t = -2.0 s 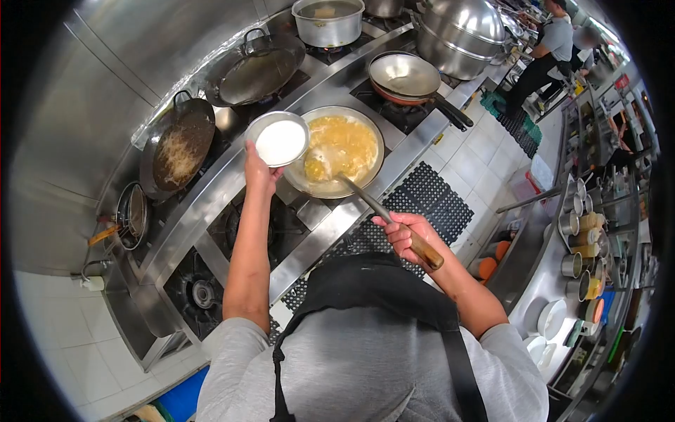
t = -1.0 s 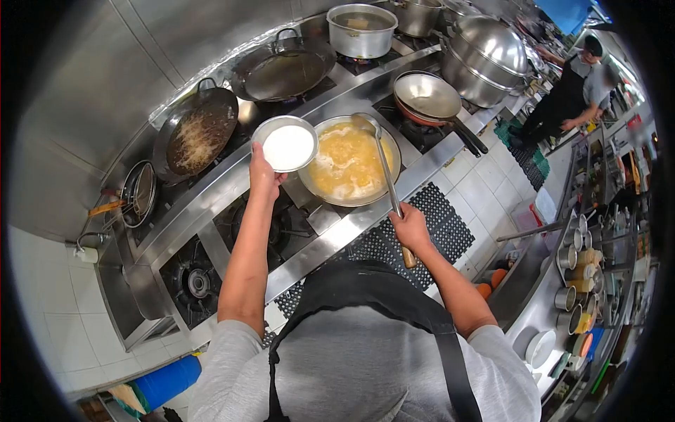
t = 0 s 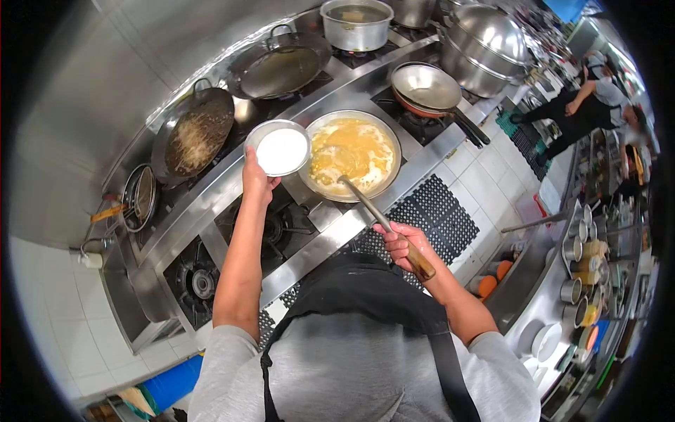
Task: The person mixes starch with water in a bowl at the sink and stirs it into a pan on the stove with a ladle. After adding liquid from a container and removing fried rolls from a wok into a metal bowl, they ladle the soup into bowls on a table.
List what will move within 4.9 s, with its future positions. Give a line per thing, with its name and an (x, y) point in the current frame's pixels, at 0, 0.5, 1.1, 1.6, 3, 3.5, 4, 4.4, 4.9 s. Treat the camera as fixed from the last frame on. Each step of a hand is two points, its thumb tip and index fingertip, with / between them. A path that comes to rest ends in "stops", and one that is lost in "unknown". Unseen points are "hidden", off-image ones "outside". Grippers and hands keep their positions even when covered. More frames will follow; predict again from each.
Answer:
small metal bowl of white starch slurry: (278, 148) (293, 145) (302, 137) (321, 133) (291, 134) (289, 134) (293, 133) (288, 134) (284, 141)
long metal ladle with wooden handle: (374, 213) (411, 203) (410, 204) (400, 232) (388, 200) (380, 208) (396, 185) (389, 173) (371, 188)
left hand: (249, 147)/(268, 148) (263, 141)/(283, 145) (274, 132)/(292, 138) (292, 127)/(307, 132) (261, 134)/(282, 136) (259, 133)/(281, 135) (262, 132)/(282, 134) (257, 134)/(276, 135) (251, 141)/(270, 143)
right hand: (395, 223)/(380, 228) (423, 223)/(412, 228) (420, 244)/(420, 248) (423, 271)/(422, 257) (398, 222)/(393, 227) (396, 217)/(382, 222) (403, 205)/(399, 211) (393, 204)/(394, 207) (383, 210)/(375, 212)

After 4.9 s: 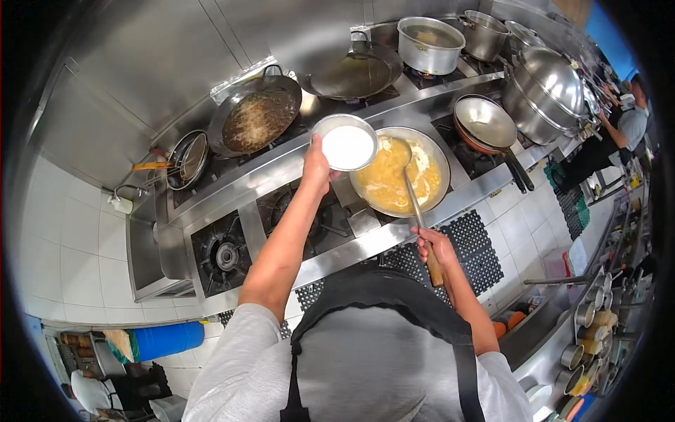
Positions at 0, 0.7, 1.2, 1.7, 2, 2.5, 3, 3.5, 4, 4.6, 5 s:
small metal bowl of white starch slurry: (345, 142) (347, 148) (357, 147) (369, 143) (380, 144) (362, 142) (345, 142) (305, 166) (281, 202) (276, 225) (269, 236)
long metal ladle with wooden handle: (416, 207) (430, 235) (458, 221) (447, 241) (436, 257) (431, 234) (434, 207) (438, 227) (437, 236) (443, 201) (426, 199)
left hand: (315, 135)/(331, 141) (321, 138)/(338, 146) (332, 136)/(349, 145) (346, 131)/(359, 139) (356, 131)/(366, 138) (340, 134)/(357, 141) (318, 136)/(336, 139) (276, 162)/(294, 163) (251, 202)/(270, 199) (246, 227)/(263, 223) (240, 240)/(257, 234)
right hand: (421, 230)/(413, 231) (446, 253)/(432, 254) (458, 241)/(452, 245) (450, 284)/(451, 286) (445, 296)/(450, 293) (438, 265)/(440, 257) (439, 238)/(443, 235) (445, 246)/(437, 248) (455, 247)/(441, 253) (454, 218)/(447, 225) (426, 224)/(428, 231)

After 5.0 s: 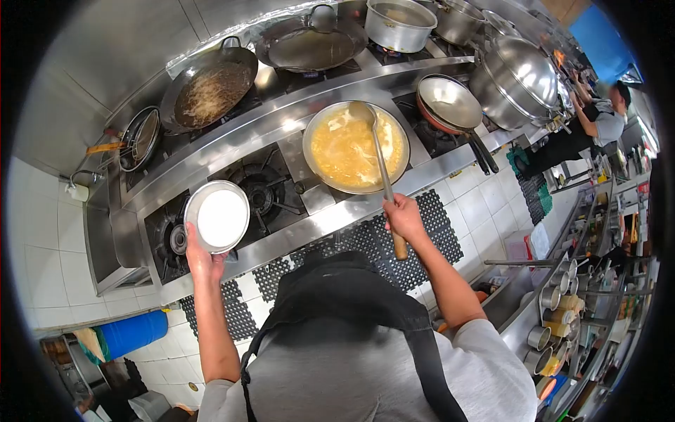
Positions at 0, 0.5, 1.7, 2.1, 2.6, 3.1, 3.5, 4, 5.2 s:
small metal bowl of white starch slurry: (217, 216) (214, 216) (234, 216) (234, 218) (234, 216) (237, 203) (243, 198) (314, 189) (537, 317)
long metal ladle with wooden handle: (384, 175) (365, 198) (416, 172) (424, 195) (401, 222) (388, 197) (406, 187) (381, 190) (377, 208)
left hand: (187, 222)/(205, 215) (184, 220)/(203, 214) (204, 218)/(219, 212) (205, 222)/(221, 216) (204, 218)/(221, 213) (205, 202)/(223, 197) (211, 194)/(229, 190) (285, 169)/(297, 171) (535, 302)/(529, 301)
right hand: (383, 201)/(386, 209) (379, 212)/(365, 215) (421, 200)/(422, 205) (434, 216)/(427, 220) (419, 232)/(402, 238) (404, 211)/(390, 216) (405, 207)/(401, 214) (390, 231)/(400, 217) (433, 409)/(428, 412)

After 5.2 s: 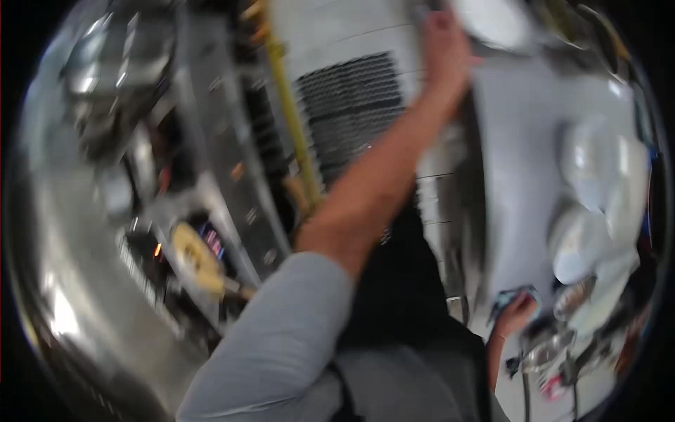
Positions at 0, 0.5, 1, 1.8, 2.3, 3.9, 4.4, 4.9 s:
metal stove knob: (251, 216) (251, 216) (248, 281) (247, 279) (247, 278) hidden hidden hidden
mesh strainer with wire handle: (216, 357) (216, 357) (216, 357) (216, 357) (216, 357) (216, 357) (216, 357) (223, 341)
left hand: (440, 23)/(441, 27) (305, 259)/(310, 258) (266, 259)/(271, 257) (265, 256)/(270, 256) (265, 256)/(269, 255) (229, 367)/(233, 362) (234, 383)/(236, 380) (230, 375)/(230, 369)
right hand: (525, 292)/(525, 296) (522, 288)/(527, 293) (522, 289)/(527, 293) (523, 289)/(529, 292) (523, 289)/(529, 292) (486, 256)/(494, 250) (378, 321)/(387, 319) (266, 366)/(271, 358)

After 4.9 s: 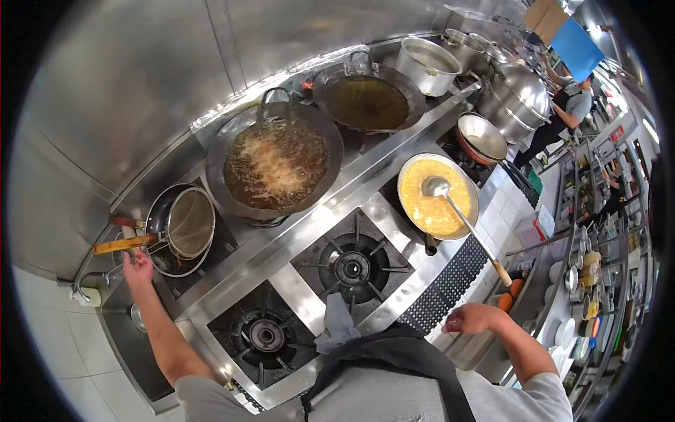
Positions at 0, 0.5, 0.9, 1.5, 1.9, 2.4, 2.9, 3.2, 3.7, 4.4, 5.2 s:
mesh strainer with wire handle: (191, 222) (140, 198) (220, 164) (299, 154) (273, 175) (278, 177) hidden hidden hidden (279, 168) (249, 177)
large steel mixing bowl: hidden hidden hidden hidden hidden hidden outside outside outside (545, 335) (365, 178)
bunch of long golden fried rolls: (273, 165) (273, 165) (273, 165) (273, 165) (258, 168) (271, 170) (320, 190) (320, 190) (320, 190) (297, 175) (239, 181)
left hand: (122, 251)/(132, 245) (206, 206)/(198, 208) (311, 263)/(318, 238) (346, 363)/(342, 347) (343, 355)/(339, 340) (352, 353)/(349, 338) (381, 357)/(390, 346) (451, 375)/(456, 366) (484, 383)/(478, 376) (300, 213)/(312, 215) (226, 267)/(231, 278)
right hand: (450, 331)/(447, 327) (282, 208)/(274, 207) (322, 265)/(319, 252) (343, 211)/(339, 213) (329, 230)/(322, 230) (336, 223)/(325, 237) (437, 335)/(428, 334) (490, 375)/(485, 372) outside (535, 369)/(533, 365) (403, 199)/(396, 200)

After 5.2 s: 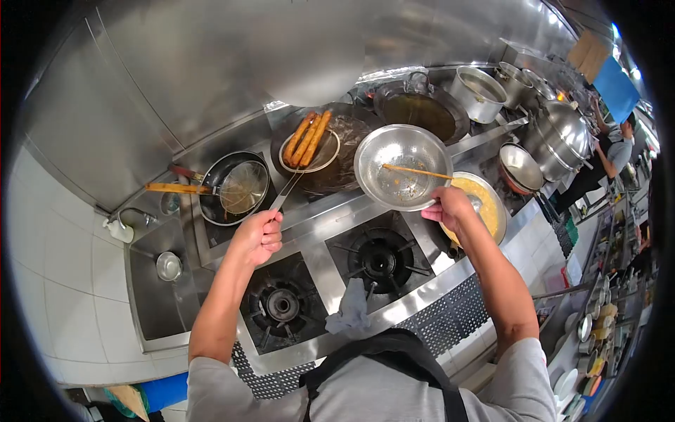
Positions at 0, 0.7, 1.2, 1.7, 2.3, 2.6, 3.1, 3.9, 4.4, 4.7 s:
mesh strainer with wire handle: (310, 150) (316, 107) (290, 101) (243, 180) hidden hidden hidden hidden (277, 197) (277, 197)
large steel mixing bowl: (403, 167) (363, 125) (355, 135) (428, 199) outside outside outside hidden hidden hidden
bunch of long golden fried rolls: (307, 138) (342, 101) (344, 131) (420, 185) outside outside outside hidden hidden hidden
steel container of yellow liquid: hidden hidden hidden hidden (588, 345) (588, 345) (588, 345) (588, 347) (581, 344) (552, 334)
left hand: (274, 209)/(276, 219) (244, 163)/(238, 178) (246, 199)/(246, 209) (199, 264)/(220, 250) (473, 380)/(470, 378) (486, 398)/(482, 398) (514, 370)/(506, 370) (543, 330)/(536, 332) (572, 338)/(568, 330) (555, 328)/(542, 317)
right hand: (433, 192)/(427, 194) (383, 142)/(377, 139) (375, 158)/(370, 156) (435, 227)/(427, 222) outside outside outside (586, 355)/(582, 355) (584, 353)/(580, 353) (558, 338)/(554, 342)

